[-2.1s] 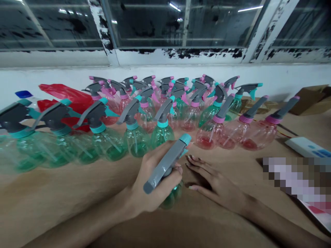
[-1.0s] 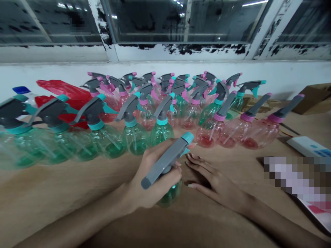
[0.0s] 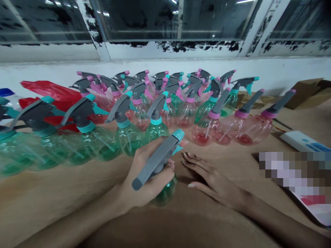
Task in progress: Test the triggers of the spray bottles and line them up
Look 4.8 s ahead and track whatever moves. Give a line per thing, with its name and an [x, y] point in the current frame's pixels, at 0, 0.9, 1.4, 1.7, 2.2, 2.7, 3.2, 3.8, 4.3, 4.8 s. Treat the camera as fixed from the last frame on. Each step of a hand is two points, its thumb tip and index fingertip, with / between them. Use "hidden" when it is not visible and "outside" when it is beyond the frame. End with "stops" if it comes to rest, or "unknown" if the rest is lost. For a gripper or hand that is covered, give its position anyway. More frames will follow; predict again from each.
left hand: [170, 165]/[174, 162] [170, 167]/[179, 159] [170, 166]/[177, 161] [171, 167]/[175, 166] [171, 165]/[182, 157] [171, 165]/[183, 154] [171, 165]/[180, 156] [172, 167]/[176, 168] [172, 161]/[177, 158] [172, 156]/[177, 151]

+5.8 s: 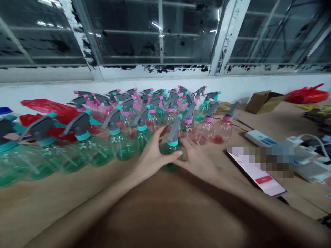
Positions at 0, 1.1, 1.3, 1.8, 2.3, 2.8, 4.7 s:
green spray bottle with grey and teal trigger: [172, 145] [166, 130] stops
pink spray bottle with grey and pink trigger: [187, 125] [187, 125] [187, 125] [186, 126] [190, 130] [183, 153] hidden
left hand: [180, 153]/[170, 128] [171, 198]/[173, 175] [172, 191]/[172, 171] [180, 195]/[181, 171] [182, 186]/[185, 178] [178, 161]/[174, 141] unknown
right hand: [168, 158]/[174, 145] [164, 137]/[175, 123] [184, 135]/[188, 127] [185, 129]/[192, 118] [187, 135]/[192, 125] [177, 167]/[186, 155] [172, 175]/[167, 163]

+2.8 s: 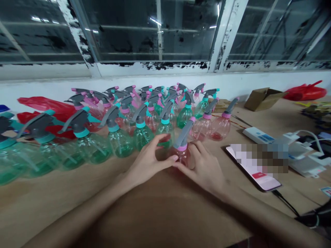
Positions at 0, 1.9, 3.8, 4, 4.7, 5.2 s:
pink spray bottle with grey and pink trigger: [180, 149] hidden [136, 157] stops
right hand: [175, 163]/[184, 151] [170, 172]/[165, 160] [173, 173]/[168, 166] stops

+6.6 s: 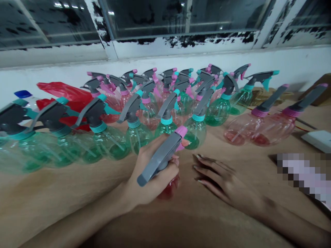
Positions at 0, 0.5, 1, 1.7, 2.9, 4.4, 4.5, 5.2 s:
pink spray bottle with grey and pink trigger: [165, 165] [165, 166] [158, 155] [158, 154] [157, 155] hidden hidden [157, 158]
left hand: [175, 161]/[181, 158] [173, 162]/[181, 160] [167, 152]/[170, 153] [166, 153]/[167, 155] [167, 152]/[169, 152] unknown

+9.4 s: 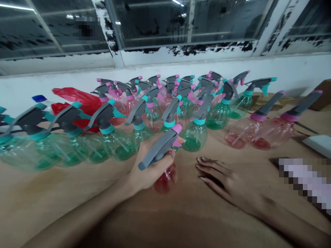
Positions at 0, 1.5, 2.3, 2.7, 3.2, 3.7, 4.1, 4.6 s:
pink spray bottle with grey and pink trigger: hidden [230, 130] [228, 123] stops
pink spray bottle with grey and pink trigger: [251, 125] [251, 125] [251, 125] [251, 125] [254, 122] [262, 151] [213, 162] [195, 163]
right hand: [207, 181]/[197, 167] [225, 145]/[233, 128] [243, 140]/[247, 124] [264, 128]/[272, 117] [256, 121]/[261, 123] [260, 154]/[264, 145] [212, 165]/[210, 155] [191, 165]/[190, 157]

